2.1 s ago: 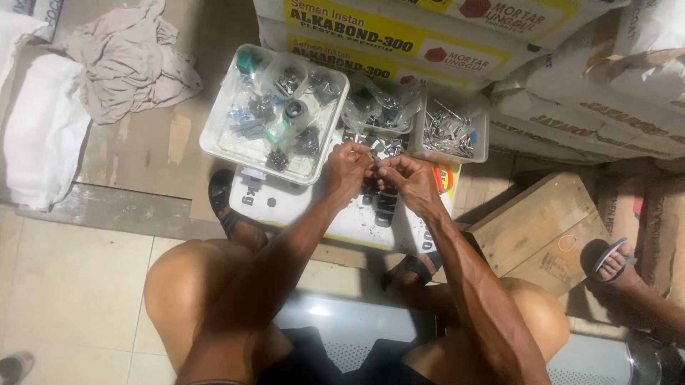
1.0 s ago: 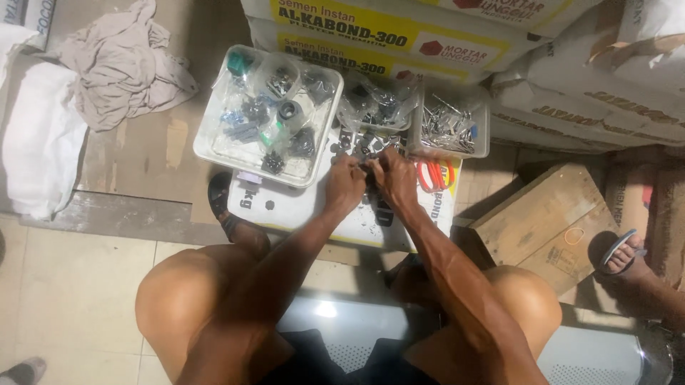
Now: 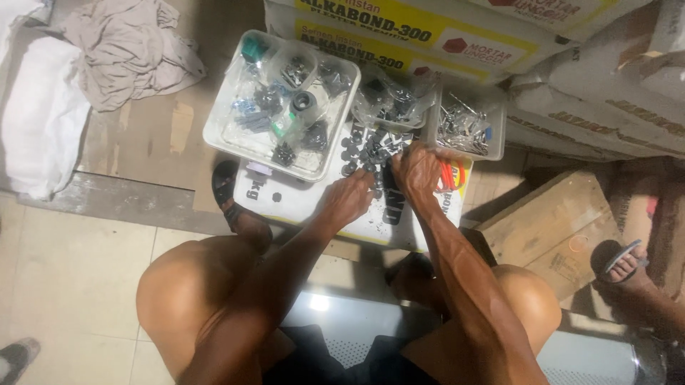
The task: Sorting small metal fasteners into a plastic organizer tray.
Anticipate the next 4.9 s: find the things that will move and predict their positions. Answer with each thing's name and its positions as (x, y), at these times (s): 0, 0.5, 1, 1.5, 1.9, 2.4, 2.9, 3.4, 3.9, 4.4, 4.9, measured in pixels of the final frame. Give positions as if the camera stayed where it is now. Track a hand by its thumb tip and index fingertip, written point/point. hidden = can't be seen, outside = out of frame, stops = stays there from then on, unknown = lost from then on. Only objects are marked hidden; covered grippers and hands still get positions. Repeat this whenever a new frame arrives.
silver metal screw: hidden (407, 168) (389, 162) (388, 159) (392, 153) (385, 155) hidden hidden hidden hidden hidden
silver metal screw: hidden hidden hidden hidden hidden hidden hidden hidden (420, 177) (400, 159) (412, 147)
left hand: (370, 192)/(369, 188) (380, 179)/(377, 184) (377, 160)/(375, 153) (383, 164)/(384, 160) (381, 150)/(385, 146) (378, 156)/(388, 154) (363, 183)/(363, 181) (393, 158)/(390, 166) (389, 152)/(393, 151) (387, 146)/(390, 142) (404, 151)/(412, 149)
right hand: (398, 154)/(409, 156) (400, 175)/(397, 173) (394, 163)/(391, 162) (393, 165)/(391, 167) (396, 159)/(392, 141) (388, 162)/(394, 157) (411, 191)/(410, 187) (405, 187)/(411, 185) (429, 182)/(430, 168) (407, 173)/(405, 158) (419, 155)/(418, 144)

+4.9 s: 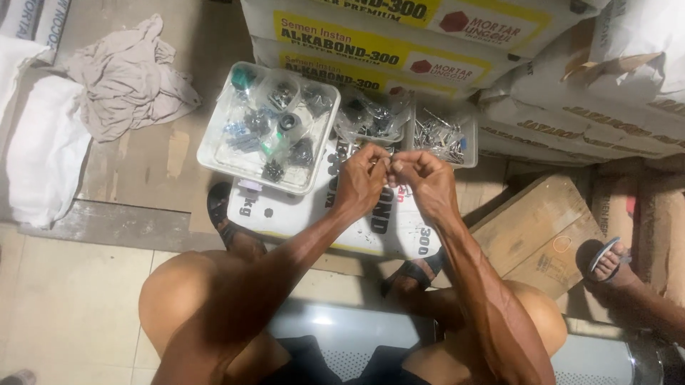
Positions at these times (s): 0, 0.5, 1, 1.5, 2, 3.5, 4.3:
silver metal screw: hidden hidden hidden (395, 168) (368, 175) hidden hidden
left hand: (383, 162)/(390, 160) (367, 196)/(366, 198) (373, 202)/(375, 206) (372, 182)/(373, 182) (353, 169)/(358, 165) (361, 198)/(364, 199) (367, 187)/(368, 190)
right hand: (396, 165)/(395, 155) (377, 175)/(380, 175) (394, 183)/(393, 180) (395, 174)/(394, 165) (378, 178)/(372, 171) (404, 201)/(406, 193) (390, 194)/(393, 194)

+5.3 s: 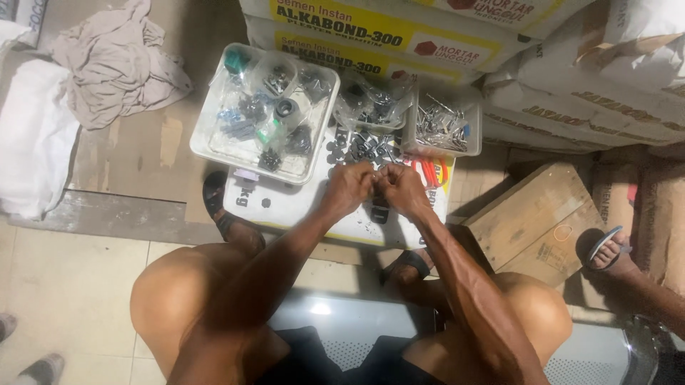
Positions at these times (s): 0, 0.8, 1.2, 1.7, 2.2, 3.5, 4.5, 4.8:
left hand: (372, 179)/(378, 181) (364, 191)/(365, 188) (359, 182)/(361, 183) (366, 174)/(367, 172) (373, 180)/(381, 176) (360, 164)/(361, 162) stops
right hand: (376, 181)/(374, 187) (408, 167)/(403, 162) (410, 180)/(411, 178) (389, 184)/(389, 183) (379, 182)/(378, 180) (376, 160)/(383, 156) (380, 175)/(388, 154) (400, 189)/(402, 161)

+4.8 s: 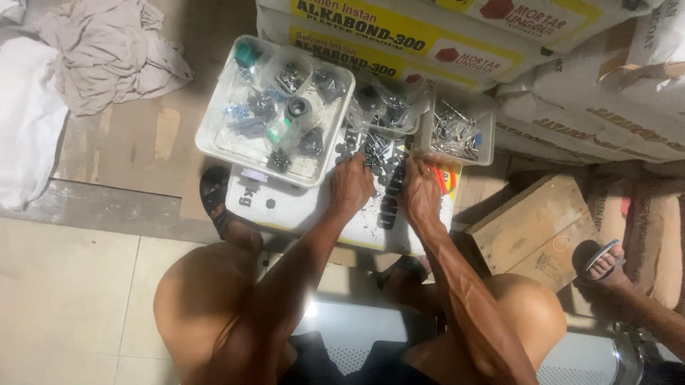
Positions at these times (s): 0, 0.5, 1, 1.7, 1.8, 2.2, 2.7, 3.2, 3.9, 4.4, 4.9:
silver metal screw: hidden hidden (417, 173) (446, 185) (428, 180) (403, 168) (396, 161) (386, 162) hidden hidden hidden
left hand: (366, 170)/(365, 166) (382, 185)/(383, 183) (380, 185)/(379, 187) (388, 178)/(390, 172) (385, 171)/(387, 163) (388, 166)/(387, 161) (393, 163)/(394, 164) (355, 179)/(357, 172) (352, 206)/(350, 199) stops
right hand: (403, 195)/(408, 167) (400, 194)/(398, 178) (424, 179)/(425, 167) (449, 197)/(452, 184) (441, 190)/(441, 179) (418, 177)/(419, 169) (403, 170)/(407, 155) (387, 167)/(387, 165) (401, 180)/(401, 171) (413, 179)/(409, 175) (419, 174)/(413, 175)

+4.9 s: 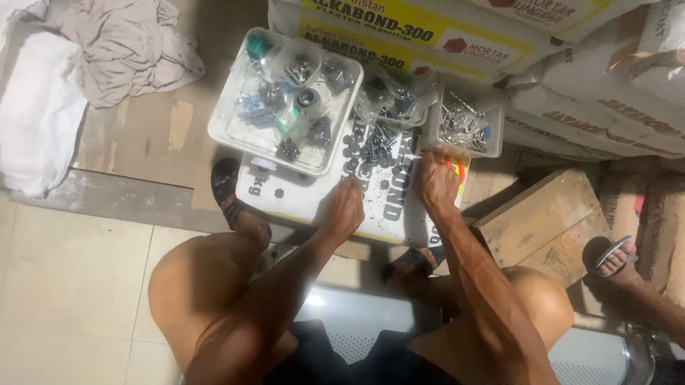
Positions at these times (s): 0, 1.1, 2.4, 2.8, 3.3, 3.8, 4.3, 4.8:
silver metal screw: (415, 157) (381, 179) hidden hidden hidden hidden hidden hidden
silver metal screw: hidden hidden hidden hidden hidden (432, 167) (420, 157) (414, 160)
left hand: (359, 193)/(358, 189) (376, 182)/(383, 179) (360, 170)/(364, 173) (370, 182)/(369, 183) (389, 190)/(387, 192) (412, 163)/(415, 161) (407, 153)/(405, 147) (410, 161)/(414, 162)
right hand: (428, 165)/(422, 166) (384, 186)/(382, 191) (411, 168)/(415, 159) (409, 181)/(410, 173) (417, 175)/(421, 161) (439, 169)/(442, 161) (432, 163)/(423, 156) (421, 164)/(413, 160)

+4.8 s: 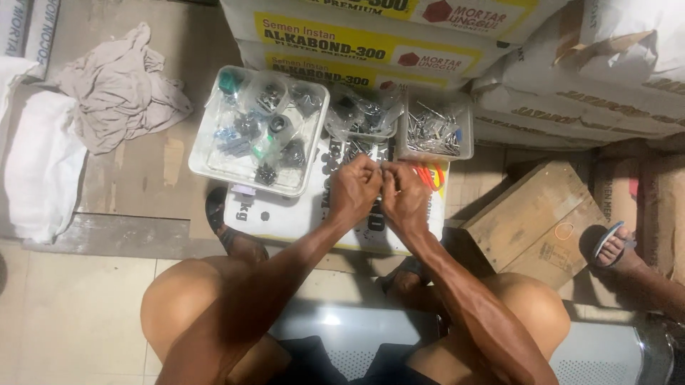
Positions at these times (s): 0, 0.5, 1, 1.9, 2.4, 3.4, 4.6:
silver metal screw: hidden hidden (400, 164) (373, 171) (376, 175) hidden hidden
left hand: (379, 173)/(382, 173) (362, 176)/(371, 170) (348, 181)/(351, 185) (367, 182)/(377, 176) (361, 183)/(365, 185) (339, 191)/(336, 179) (342, 194)/(345, 182)
right hand: (389, 174)/(381, 171) (378, 174)/(375, 163) (391, 186)/(393, 181) (374, 185)/(371, 179) (383, 176)/(381, 173) (374, 191)/(378, 187) (366, 186)/(366, 181)

